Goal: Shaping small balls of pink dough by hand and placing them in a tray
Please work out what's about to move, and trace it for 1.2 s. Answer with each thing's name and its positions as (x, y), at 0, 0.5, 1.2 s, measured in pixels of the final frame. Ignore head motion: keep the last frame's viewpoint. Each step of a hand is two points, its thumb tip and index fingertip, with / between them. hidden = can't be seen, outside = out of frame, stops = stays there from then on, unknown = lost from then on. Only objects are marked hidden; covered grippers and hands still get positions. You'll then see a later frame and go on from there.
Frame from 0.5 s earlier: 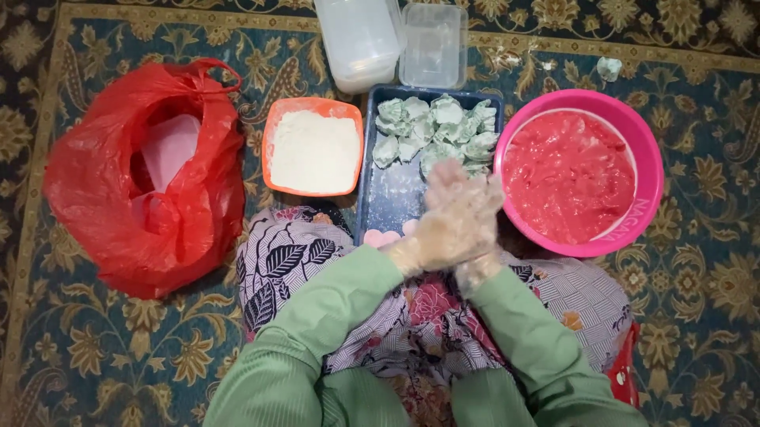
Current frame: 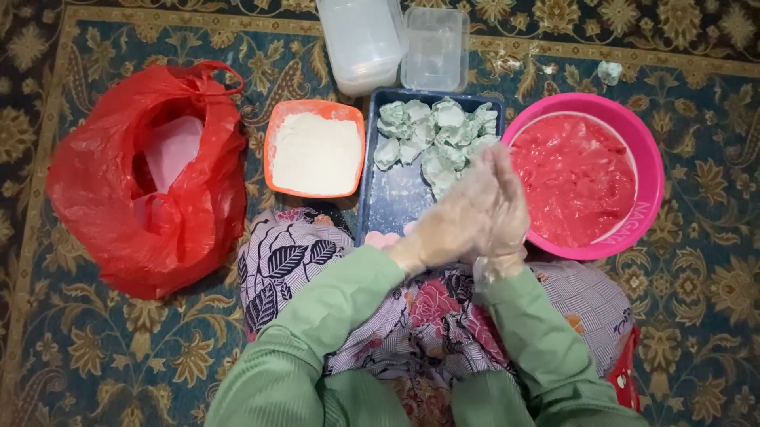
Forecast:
small pink dough ball: (490, 208) (444, 206) (441, 208)
left hand: (500, 219)/(516, 188) (457, 177)/(456, 142) (453, 177)/(453, 139)
right hand: (509, 173)/(498, 144) (459, 191)/(442, 161) (462, 197)/(442, 174)

